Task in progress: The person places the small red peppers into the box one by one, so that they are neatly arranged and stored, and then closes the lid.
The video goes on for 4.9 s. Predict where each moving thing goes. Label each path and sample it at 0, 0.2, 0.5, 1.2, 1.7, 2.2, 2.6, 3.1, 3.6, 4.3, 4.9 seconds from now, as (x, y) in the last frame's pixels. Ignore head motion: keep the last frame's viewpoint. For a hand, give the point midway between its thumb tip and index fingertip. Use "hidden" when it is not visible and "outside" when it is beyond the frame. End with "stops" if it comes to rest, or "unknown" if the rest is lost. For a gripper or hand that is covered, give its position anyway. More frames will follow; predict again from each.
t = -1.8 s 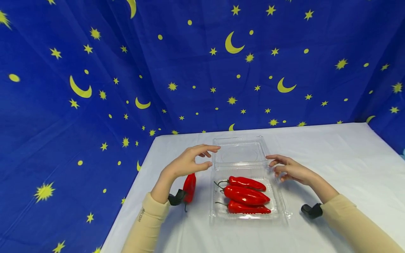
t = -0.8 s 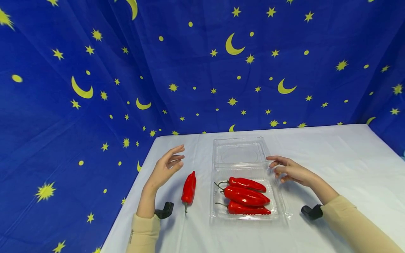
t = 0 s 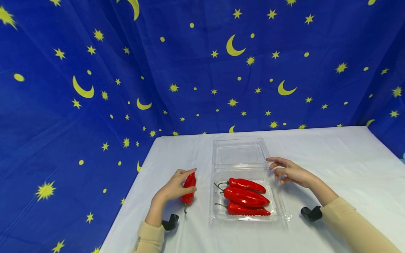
red pepper: (189, 190) (190, 189) (189, 190) (189, 185) (187, 169) (194, 149) (210, 145) (233, 155) (242, 168) (246, 180) (246, 184)
left hand: (194, 179) (194, 180) (193, 181) (191, 183) (188, 166) (193, 148) (208, 144) (230, 155) (240, 169) (243, 181) (242, 184)

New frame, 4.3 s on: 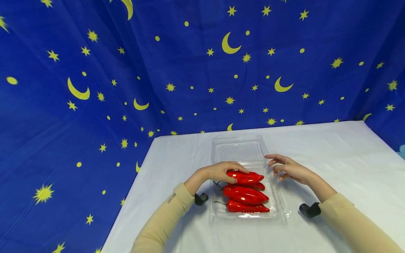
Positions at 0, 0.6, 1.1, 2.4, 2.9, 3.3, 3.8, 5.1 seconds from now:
red pepper: (244, 177) (241, 183) (233, 175) stops
clear plastic clamshell box: (242, 178) (242, 178) (242, 178) (243, 178) (242, 173) (242, 176) (242, 185) (241, 186)
left hand: (241, 178) (241, 181) (227, 152) (210, 164) (209, 162) (208, 162) (207, 169) (205, 185)
right hand: (268, 164) (268, 164) (269, 160) (269, 162) (269, 160) (268, 161) (269, 164) (273, 181)

